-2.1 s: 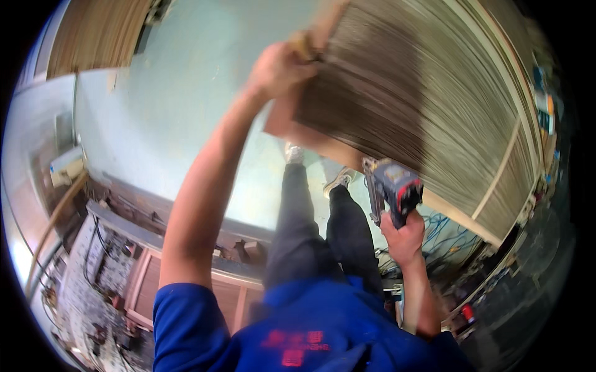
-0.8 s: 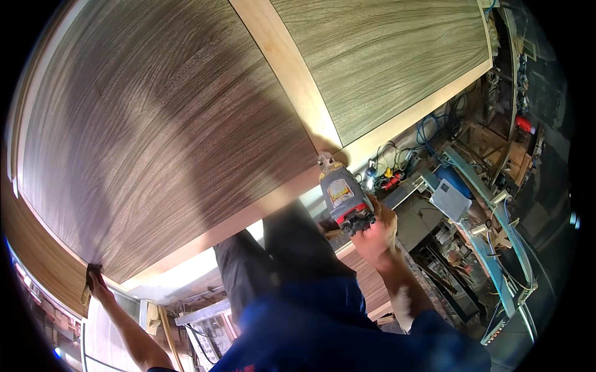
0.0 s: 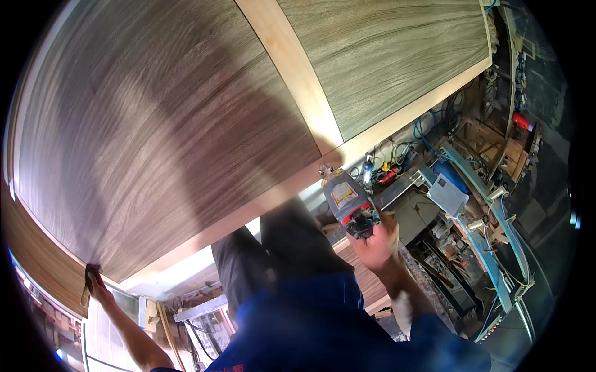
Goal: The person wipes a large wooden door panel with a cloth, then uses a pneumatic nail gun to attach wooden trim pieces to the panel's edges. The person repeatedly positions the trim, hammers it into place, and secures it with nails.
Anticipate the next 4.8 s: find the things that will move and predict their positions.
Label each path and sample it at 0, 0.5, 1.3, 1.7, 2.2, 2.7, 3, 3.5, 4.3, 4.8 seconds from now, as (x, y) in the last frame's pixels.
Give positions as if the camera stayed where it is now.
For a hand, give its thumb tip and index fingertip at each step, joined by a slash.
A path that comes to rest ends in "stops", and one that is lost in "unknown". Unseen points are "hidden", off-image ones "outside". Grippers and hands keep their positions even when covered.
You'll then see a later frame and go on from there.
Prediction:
grey and red pneumatic nail gun: (347, 200) (344, 197) (248, 250) (143, 281) (138, 290) (123, 282) (121, 282) (194, 295) (227, 256) (217, 254)
narrow putty knife with wooden handle: (89, 281) (88, 281) (94, 276) (126, 320) (157, 311) (160, 310) (161, 311) (130, 314) (153, 270) (147, 261)
left hand: (88, 270)/(87, 268) (88, 270)/(87, 267) (96, 261)/(99, 258) (131, 299)/(132, 295) (173, 291)/(175, 289) (176, 291)/(180, 288) (176, 292)/(180, 289) (144, 291)/(141, 291) (167, 248)/(165, 246) (169, 243)/(165, 239)
right hand: (350, 227)/(354, 208) (344, 224)/(350, 212) (262, 280)/(265, 273) (161, 298)/(155, 290) (155, 303)/(149, 295) (139, 297)/(135, 286) (139, 296)/(135, 290) (208, 311)/(205, 301) (236, 279)/(236, 267) (228, 278)/(230, 266)

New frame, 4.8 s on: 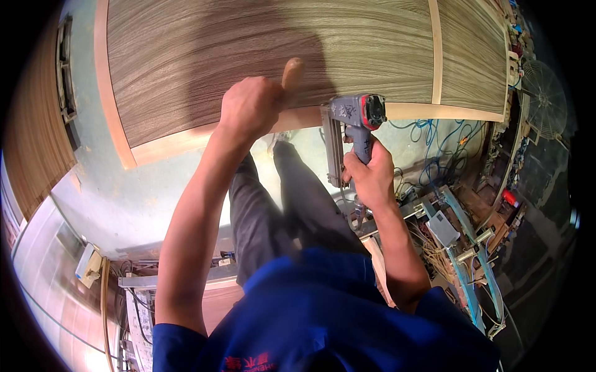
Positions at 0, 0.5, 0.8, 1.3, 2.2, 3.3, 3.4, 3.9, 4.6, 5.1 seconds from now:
grey and red pneumatic nail gun: (354, 121) (360, 123) (385, 132) (411, 50) outside outside (381, 2) (473, 77) (517, 111) (515, 75)
narrow putty knife with wooden handle: (290, 80) (291, 83) (281, 97) outside outside outside outside (327, 9) stops
left hand: (284, 104)/(276, 101) (288, 105)/(276, 102) (276, 109)/(277, 104) outside outside outside outside (428, 85)/(412, 92) (492, 128)/(482, 120) (508, 78)/(502, 83)
right hand: (347, 154)/(349, 146) (351, 157)/(353, 145) (379, 160)/(380, 147) (409, 75)/(406, 65) outside (378, 3)/(380, 2) (389, 23)/(392, 23) (480, 106)/(467, 92) (524, 128)/(523, 119) (527, 90)/(522, 88)

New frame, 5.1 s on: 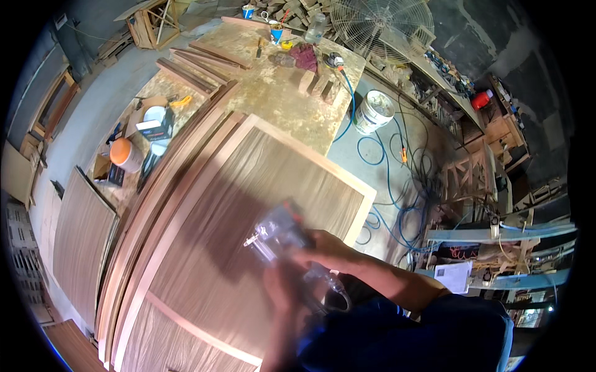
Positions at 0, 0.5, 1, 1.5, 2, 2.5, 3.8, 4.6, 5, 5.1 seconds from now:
grey and red pneumatic nail gun: (277, 238) (280, 184) (270, 186) (276, 196) (279, 184) (287, 169) (276, 334) (223, 316) (205, 323) (207, 320)
wide-blade scraper with wooden handle: hidden (323, 54) (287, 50) (287, 50) (287, 50) (287, 50) hidden hidden hidden hidden
copper-coloured strip of nails: hidden hidden (320, 41) (320, 46) (320, 51) (312, 48) (287, 371) hidden hidden hidden
left hand: (277, 261)/(287, 263) (286, 199)/(300, 205) (290, 192)/(286, 200) (284, 198)/(283, 206) (294, 190)/(296, 194) (291, 176)/(303, 177) (296, 351)/(307, 332) (234, 354)/(235, 337) (209, 353)/(203, 348) (192, 366)/(183, 370)
right hand: (294, 255)/(293, 251) (311, 74)/(317, 72) (299, 49)/(298, 52) (317, 52)/(315, 51) (323, 56)/(324, 53) (313, 54)/(314, 52) (300, 347)/(290, 344) (228, 326)/(233, 323) (211, 333)/(215, 327) (215, 333)/(215, 322)

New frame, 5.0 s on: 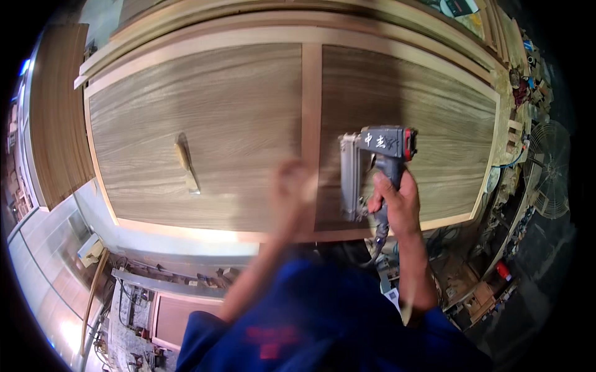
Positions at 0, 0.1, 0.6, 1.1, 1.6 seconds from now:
grey and red pneumatic nail gun: (377, 156) (380, 156) (383, 180) (382, 184) (364, 159)
narrow putty knife with wooden handle: (187, 166) (187, 166) (224, 174) (306, 187) (325, 176)
left hand: (284, 174)/(279, 161) (215, 163)/(196, 157) (226, 173)/(226, 175) (311, 179)/(302, 177) (317, 177)/(315, 176)
right hand: (377, 176)/(378, 171) (376, 177)/(379, 166) (379, 200)/(382, 183) (381, 205)/(382, 187) (365, 181)/(366, 162)

